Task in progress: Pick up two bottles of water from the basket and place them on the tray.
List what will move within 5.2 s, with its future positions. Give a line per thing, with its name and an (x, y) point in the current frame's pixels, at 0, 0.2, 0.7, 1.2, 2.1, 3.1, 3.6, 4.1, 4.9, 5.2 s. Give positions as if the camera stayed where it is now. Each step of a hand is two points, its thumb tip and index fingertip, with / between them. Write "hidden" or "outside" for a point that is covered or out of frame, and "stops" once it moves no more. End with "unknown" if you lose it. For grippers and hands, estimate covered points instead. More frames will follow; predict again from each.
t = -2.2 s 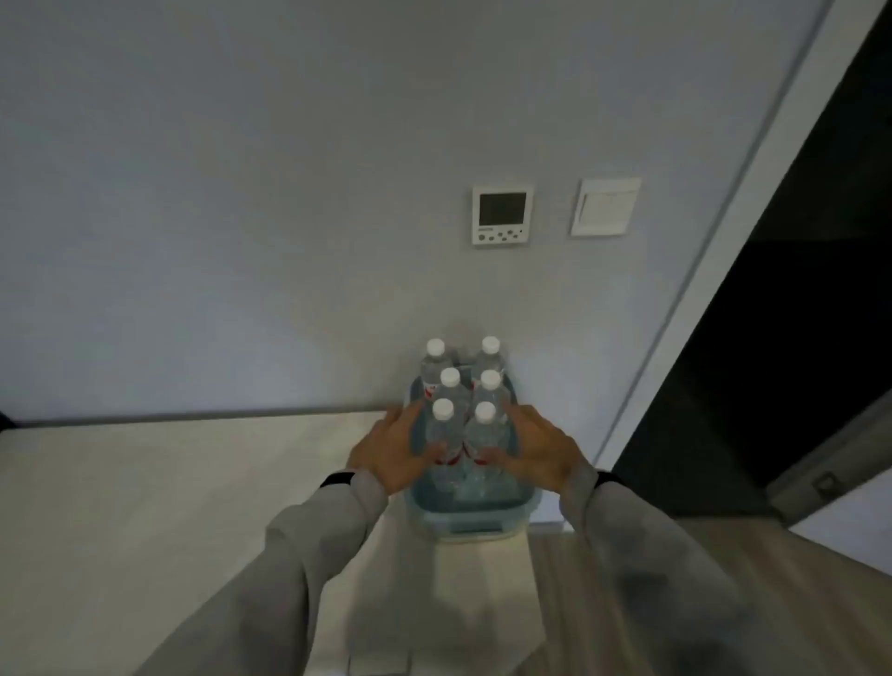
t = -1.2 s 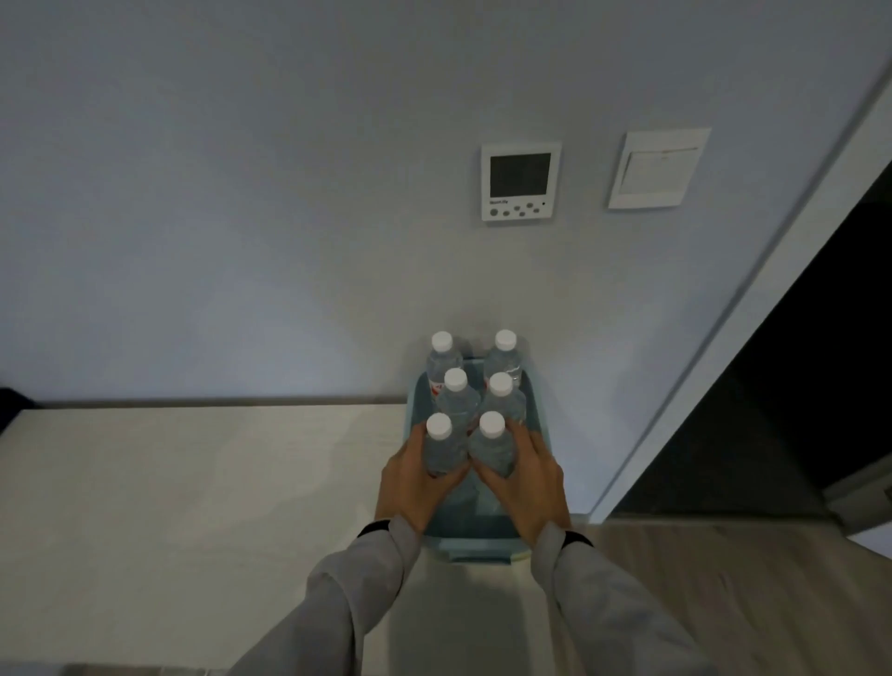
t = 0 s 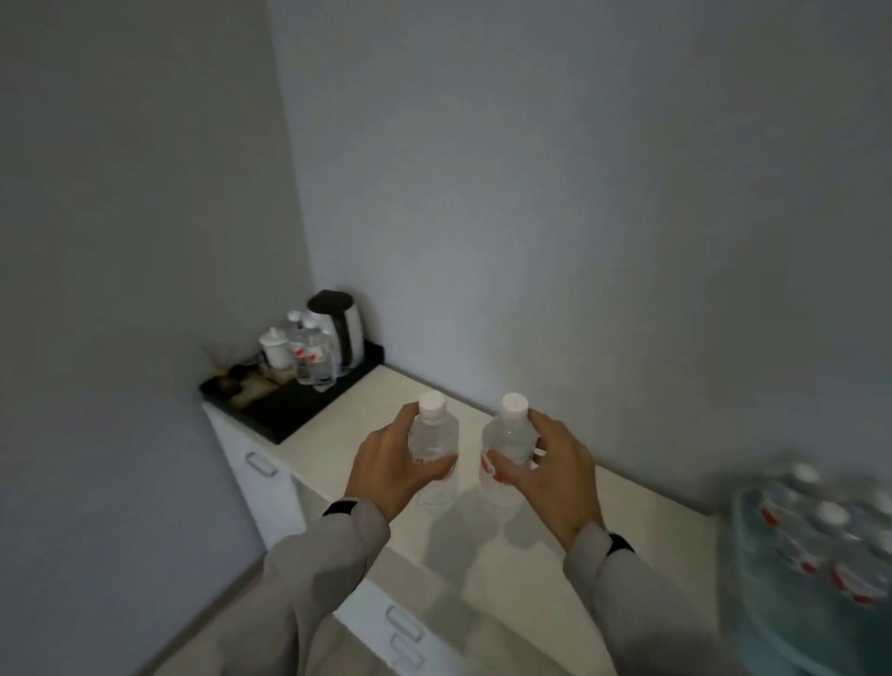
clear water bottle with white cap: (433, 449) (332, 427) (236, 344) (240, 315) (254, 334) (266, 339) (266, 342) stops
clear water bottle with white cap: (507, 449) (394, 424) (279, 339) (272, 318) (274, 342) (281, 345) stops
left hand: (457, 459)/(432, 410) (354, 432)/(331, 386) (253, 346)/(240, 316) (251, 315)/(249, 296) (263, 342)/(266, 319) (275, 344)/(277, 330) (276, 341)/(282, 328) stops
right hand: (489, 461)/(513, 415) (379, 430)/(401, 388) (270, 346)/(284, 318) (264, 320)/(287, 304) (268, 341)/(292, 332) (274, 343)/(302, 338) (273, 348)/(299, 341) (279, 352)/(302, 341) (282, 345)/(302, 338) (283, 344)/(304, 339)

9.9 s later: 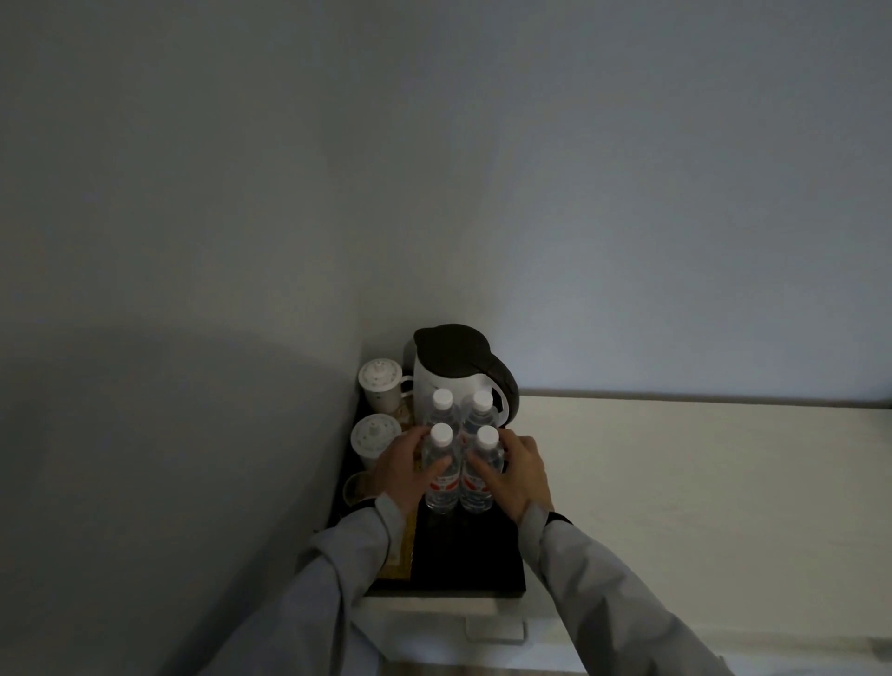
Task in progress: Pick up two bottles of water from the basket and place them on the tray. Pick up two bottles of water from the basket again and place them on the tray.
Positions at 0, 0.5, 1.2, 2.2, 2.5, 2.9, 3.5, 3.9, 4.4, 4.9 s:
left hand: (448, 458)/(436, 433) (458, 450)/(444, 413) (822, 425)/(808, 321) outside outside outside outside outside outside outside
right hand: (470, 458)/(487, 436) (472, 461)/(494, 426) outside outside outside outside outside outside outside outside

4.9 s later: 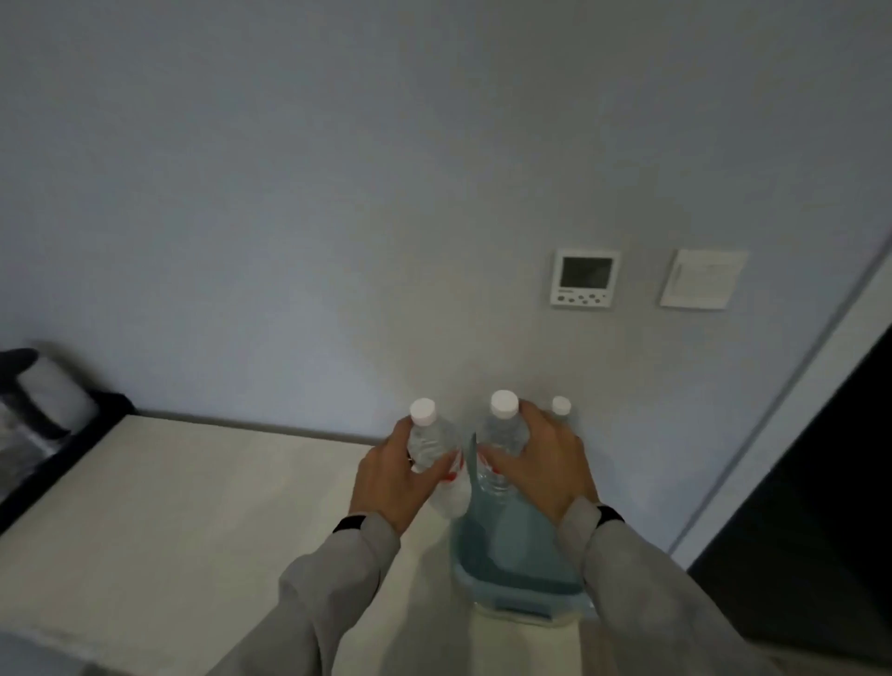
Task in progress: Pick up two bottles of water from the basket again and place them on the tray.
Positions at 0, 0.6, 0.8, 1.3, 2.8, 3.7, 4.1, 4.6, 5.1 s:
clear water bottle with white cap: (438, 457) outside outside outside outside outside outside outside outside
clear water bottle with white cap: (502, 445) (54, 574) outside outside outside stops
left hand: (459, 455)/(428, 425) outside outside outside outside outside outside outside outside
right hand: (478, 445)/(504, 405) outside/(37, 552) outside outside outside outside outside outside outside

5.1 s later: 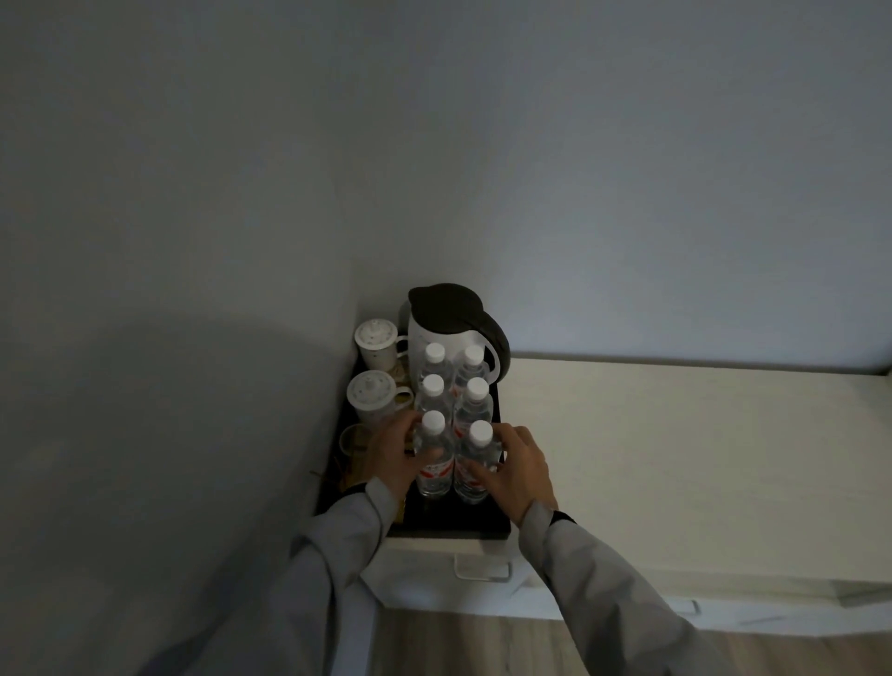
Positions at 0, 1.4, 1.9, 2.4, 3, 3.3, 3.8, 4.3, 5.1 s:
right hand: (465, 462)/(482, 431) (465, 444)/(476, 422) stops

